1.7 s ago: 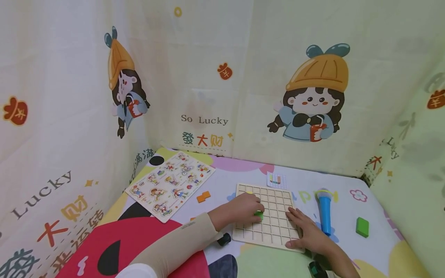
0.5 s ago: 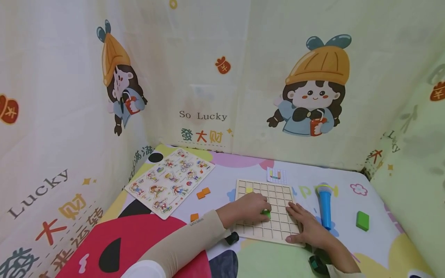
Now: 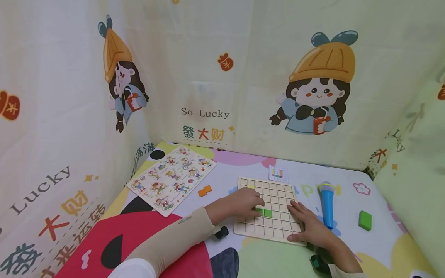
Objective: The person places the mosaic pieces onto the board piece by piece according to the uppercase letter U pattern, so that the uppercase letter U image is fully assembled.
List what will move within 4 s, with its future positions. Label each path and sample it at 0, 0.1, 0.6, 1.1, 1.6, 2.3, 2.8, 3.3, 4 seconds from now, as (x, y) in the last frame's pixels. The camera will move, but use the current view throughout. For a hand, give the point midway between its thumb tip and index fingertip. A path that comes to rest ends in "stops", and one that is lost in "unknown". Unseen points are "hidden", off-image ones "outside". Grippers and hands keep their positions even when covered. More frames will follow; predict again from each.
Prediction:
red quarter-circle tile: hidden hidden hidden hidden hidden (196, 214) (204, 218) (207, 213) (218, 210)
left hand: (263, 213) (258, 213) (240, 212) (224, 215) (212, 222) (198, 225) (207, 224) (209, 220) (220, 216)

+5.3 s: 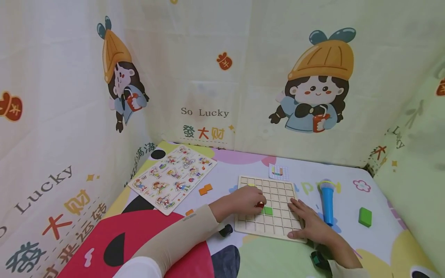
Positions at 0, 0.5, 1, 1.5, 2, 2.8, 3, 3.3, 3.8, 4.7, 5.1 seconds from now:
red quarter-circle tile: (260, 205) (272, 207) (276, 209) stops
orange square tile: (190, 212) (190, 212) (190, 212) (190, 212) (190, 212) hidden hidden hidden (195, 204) (192, 207) (207, 205)
left hand: (264, 210) (276, 212) (281, 215) (281, 216) (268, 208) (227, 205) (218, 206) (207, 210) (198, 212) (194, 215) (209, 210)

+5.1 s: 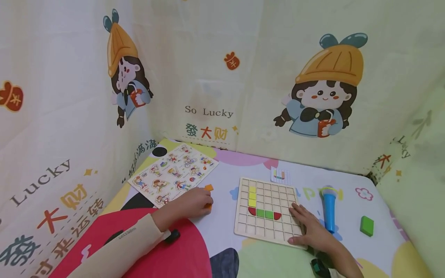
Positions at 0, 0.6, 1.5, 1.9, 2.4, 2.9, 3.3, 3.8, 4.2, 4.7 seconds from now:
orange square tile: (208, 206) (234, 202) (255, 200) (264, 201) (275, 203) (279, 205) (277, 205) (277, 209) stops
left hand: (210, 211) (237, 207) (259, 206) (266, 208) (277, 211) (281, 214) (282, 212) (277, 209) (257, 200) (233, 196)

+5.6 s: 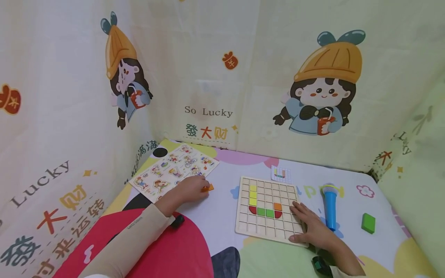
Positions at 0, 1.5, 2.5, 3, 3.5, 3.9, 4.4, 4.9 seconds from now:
orange square tile: (204, 189) (230, 187) (248, 187) (260, 189) (270, 191) (278, 193) stops
left hand: (207, 195) (233, 192) (250, 193) (263, 196) (274, 199) (282, 200) (284, 202) (283, 203)

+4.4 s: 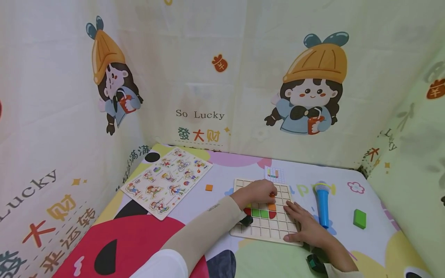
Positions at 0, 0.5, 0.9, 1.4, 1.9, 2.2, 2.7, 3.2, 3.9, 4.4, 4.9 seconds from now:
orange square tile: (209, 188) (209, 188) (209, 188) (209, 188) hidden hidden hidden (209, 188) (213, 187) (225, 185) (241, 183)
left hand: (277, 202) (277, 203) (276, 203) (274, 200) (247, 191) (230, 189) (214, 188) (209, 191) (214, 190) (228, 189) (244, 189)

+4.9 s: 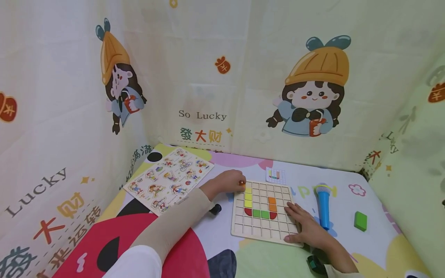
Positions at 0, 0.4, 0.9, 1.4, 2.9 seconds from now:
orange square tile: (242, 184) (253, 186) (267, 188) (272, 189) (272, 191)
left hand: (245, 189) (256, 192) (270, 195) (275, 196) (276, 199)

